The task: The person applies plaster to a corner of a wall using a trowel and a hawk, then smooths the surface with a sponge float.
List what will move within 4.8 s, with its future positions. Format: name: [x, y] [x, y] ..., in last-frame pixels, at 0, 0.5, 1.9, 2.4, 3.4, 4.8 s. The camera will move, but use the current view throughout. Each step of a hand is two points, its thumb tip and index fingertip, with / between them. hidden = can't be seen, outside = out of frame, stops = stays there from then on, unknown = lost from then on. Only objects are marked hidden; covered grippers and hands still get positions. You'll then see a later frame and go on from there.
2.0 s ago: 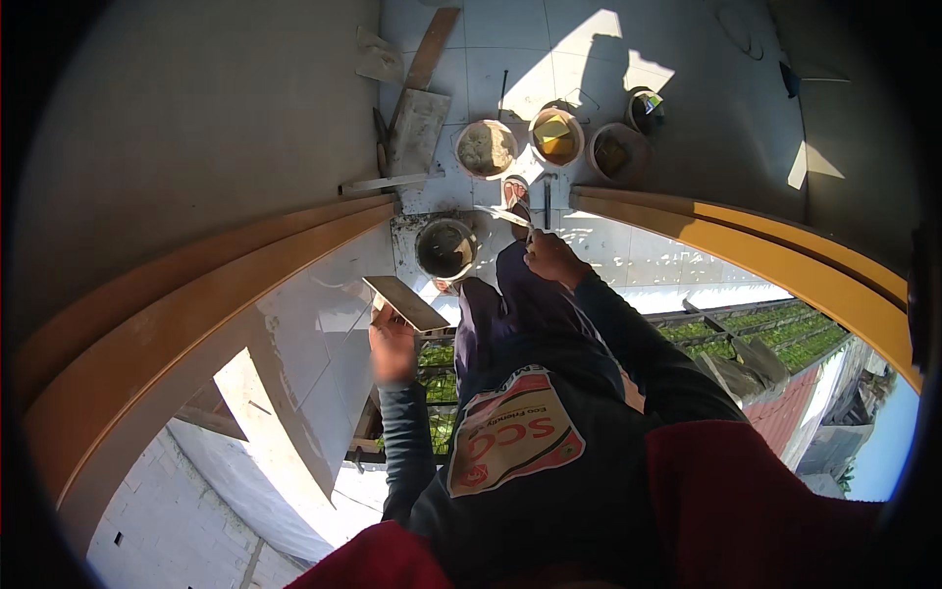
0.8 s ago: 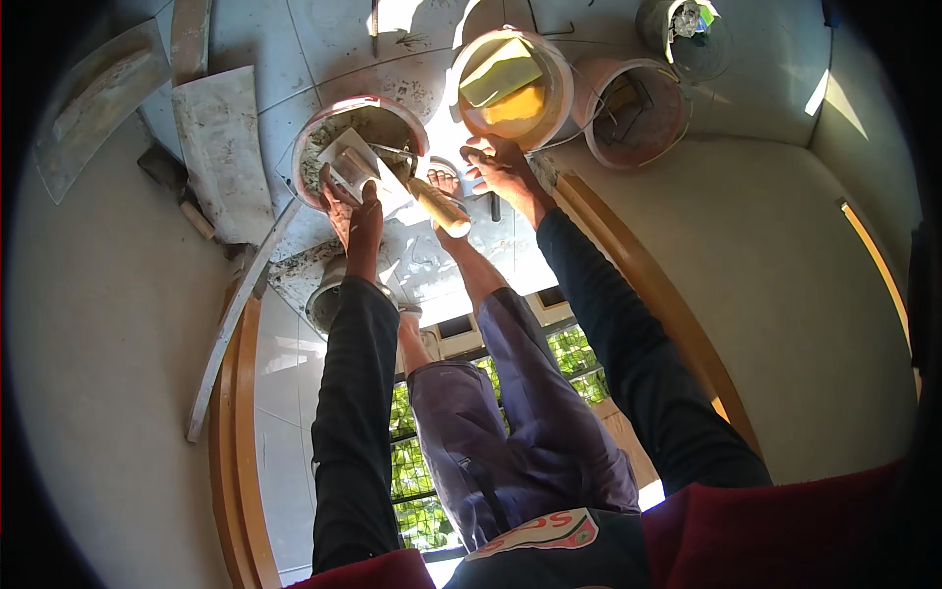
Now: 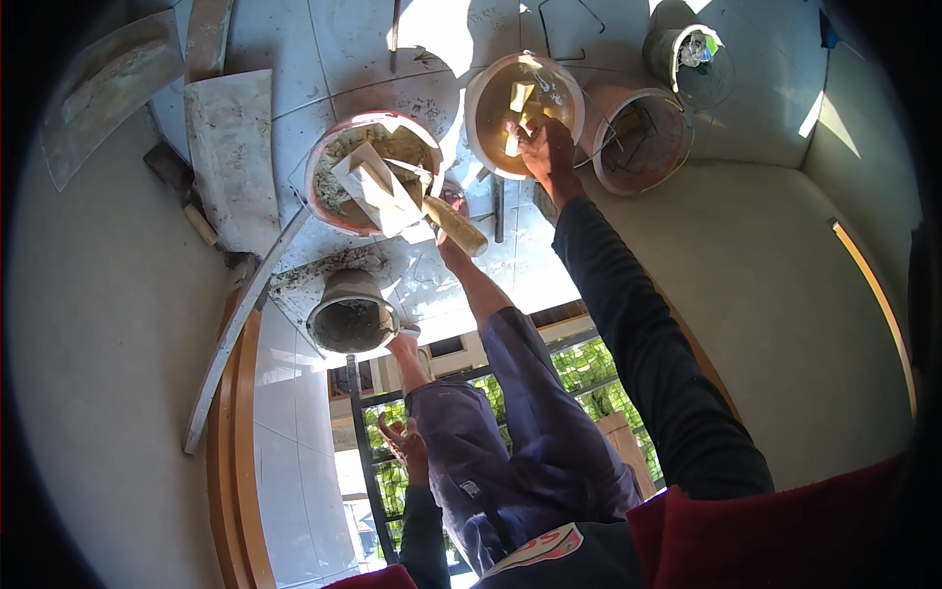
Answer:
yellow sponge float: [520, 112] hidden outside outside outside outside
left hand: [410, 421]/[383, 412] [418, 437]/[390, 434] outside outside outside [483, 508]/[480, 506]
right hand: [511, 129]/[530, 123] [513, 119]/[517, 99] outside outside outside outside

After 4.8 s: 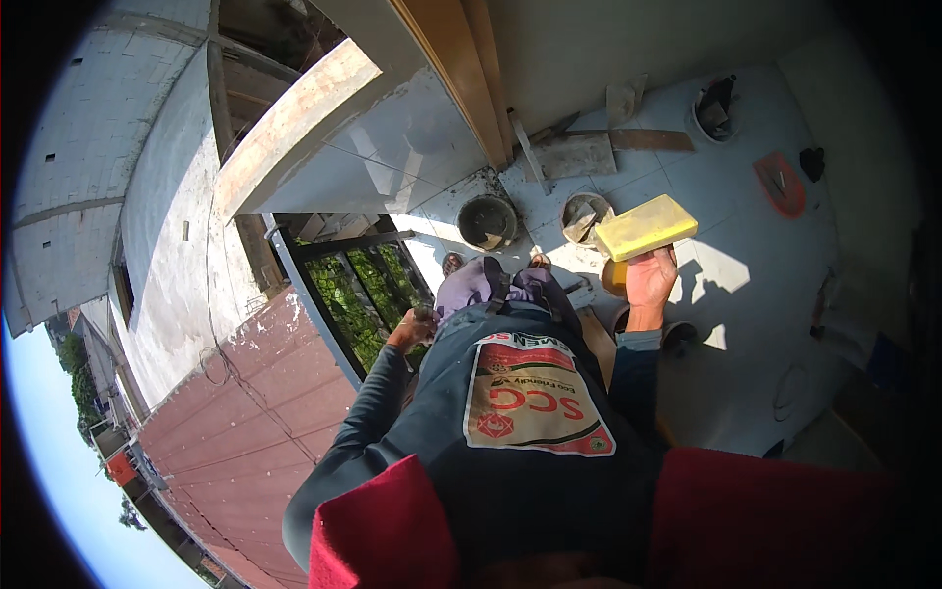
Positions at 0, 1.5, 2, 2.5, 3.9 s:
yellow sponge float: [645, 228] [429, 144] [372, 117] [429, 103] [329, 196]
left hand: [434, 321]/[440, 316] [398, 301]/[406, 286] [284, 248]/[280, 239] [247, 184]/[258, 158] [233, 215]/[240, 194]
right hand: [656, 242]/[660, 217] [444, 150]/[449, 124] [371, 144]/[376, 127] [432, 107]/[446, 90] [339, 191]/[340, 169]

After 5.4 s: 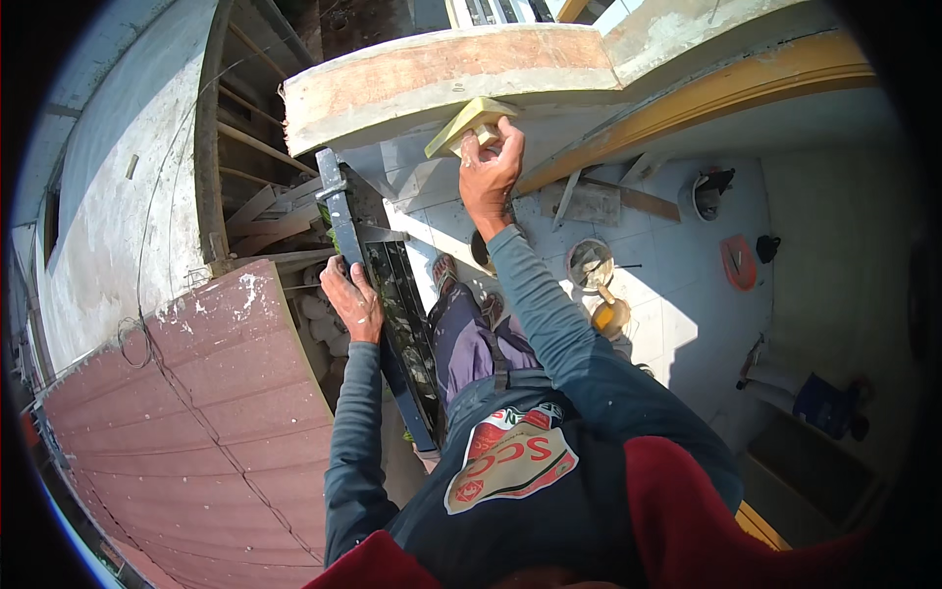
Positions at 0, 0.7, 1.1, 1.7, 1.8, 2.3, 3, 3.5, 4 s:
yellow sponge float: [471, 125] [384, 202] [441, 144] [439, 117] [388, 142] [347, 148] [405, 135] [597, 161] [567, 189]
left hand: [354, 264]/[340, 257] [349, 264]/[334, 258] [354, 263]/[340, 256] [361, 261]/[341, 254] [362, 262]/[343, 255] [359, 264]/[341, 257] [356, 266]/[339, 257] [388, 169]/[364, 166] [363, 158]/[353, 147]
right hand: [463, 142]/[489, 123] [404, 202]/[411, 169] [437, 167]/[459, 145] [423, 140]/[454, 128] [387, 163]/[415, 145] [365, 159]/[355, 154] [431, 140]/[418, 132] [612, 177]/[598, 161] [583, 200]/[569, 185]

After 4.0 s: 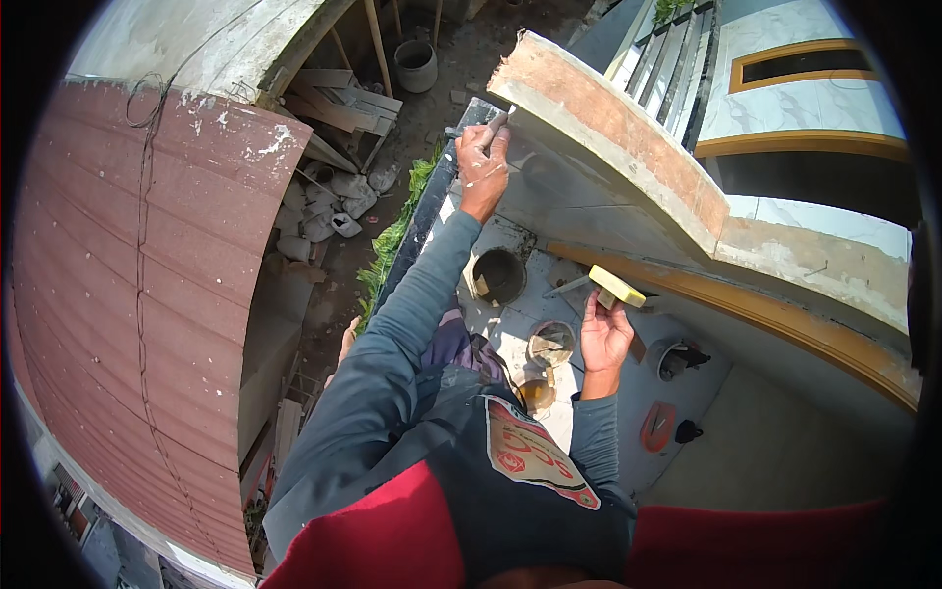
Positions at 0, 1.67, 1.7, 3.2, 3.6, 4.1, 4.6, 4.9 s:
yellow sponge float: [615, 287] [579, 268] [579, 267] [513, 134] [559, 189] [663, 269] [622, 223] [547, 176]
left hand: [506, 135]/[504, 120] [511, 137]/[510, 123] [513, 138]/[511, 124] [442, 142]/[452, 113] [477, 157]/[491, 125] [453, 158]/[460, 128] [445, 176]/[447, 148] [435, 181]/[437, 150]
right hand: [620, 304]/[618, 286] [590, 282]/[584, 267] [590, 282]/[584, 267] [529, 152]/[523, 140] [569, 203]/[566, 189] [666, 274]/[678, 261] [636, 225]/[642, 209] [570, 183]/[570, 154]

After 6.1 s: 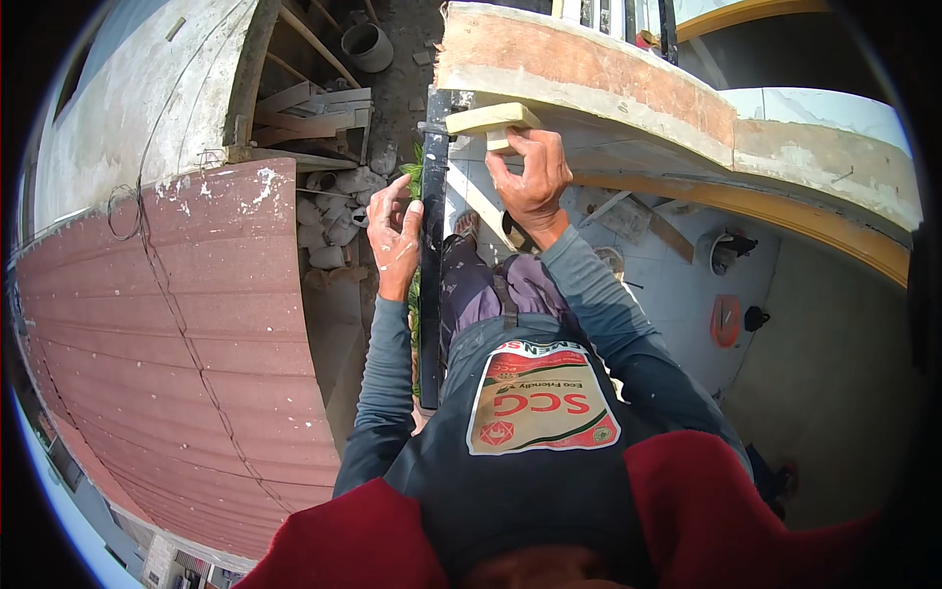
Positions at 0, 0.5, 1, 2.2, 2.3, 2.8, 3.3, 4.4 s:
yellow sponge float: [493, 121] [668, 153] [627, 156] [559, 135] [634, 164] [571, 142] [588, 164] [514, 294]
left hand: [419, 203]/[409, 177] [425, 166]/[401, 132] [456, 138]/[417, 100] [400, 151]/[356, 121] [385, 158]/[342, 130] [452, 103]/[412, 51] [536, 208]/[530, 183] [517, 280]/[513, 281]
right hand: [498, 149]/[509, 136] [642, 164]/[668, 174] [615, 165]/[643, 172] [557, 153]/[586, 147] [636, 172]/[658, 174] [595, 153]/[614, 148] [599, 179]/[615, 171] [584, 263]/[584, 271]

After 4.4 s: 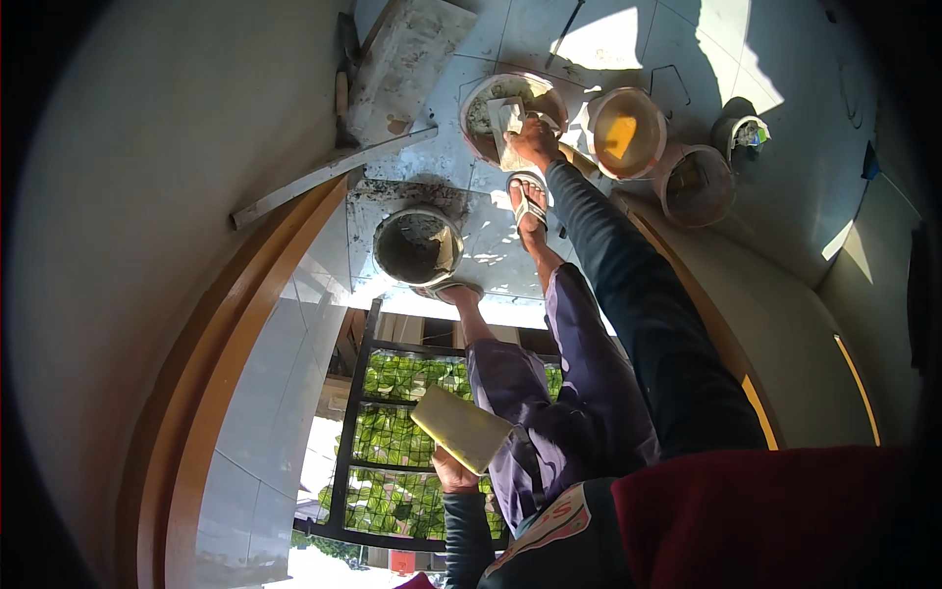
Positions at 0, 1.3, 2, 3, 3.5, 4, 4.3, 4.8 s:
yellow sponge float: [461, 428] [462, 421] [457, 402] outside [302, 588] [291, 574] [295, 582] [304, 567]
pointed trowel with wooden handle: [567, 152] [552, 148] [549, 182] outside outside outside outside outside
small rectangular metal hawk: [509, 133] [475, 106] [475, 106] hidden hidden hidden hidden hidden
left hand: [439, 434]/[448, 414] [443, 428]/[448, 407] [438, 413]/[444, 390] outside [301, 586]/outside [301, 574]/[279, 574] [305, 581]/[285, 580] [314, 565]/[296, 567]
right hand: [507, 133]/[528, 125] [579, 148]/[578, 144] [588, 181]/[586, 181] outside outside outside outside outside

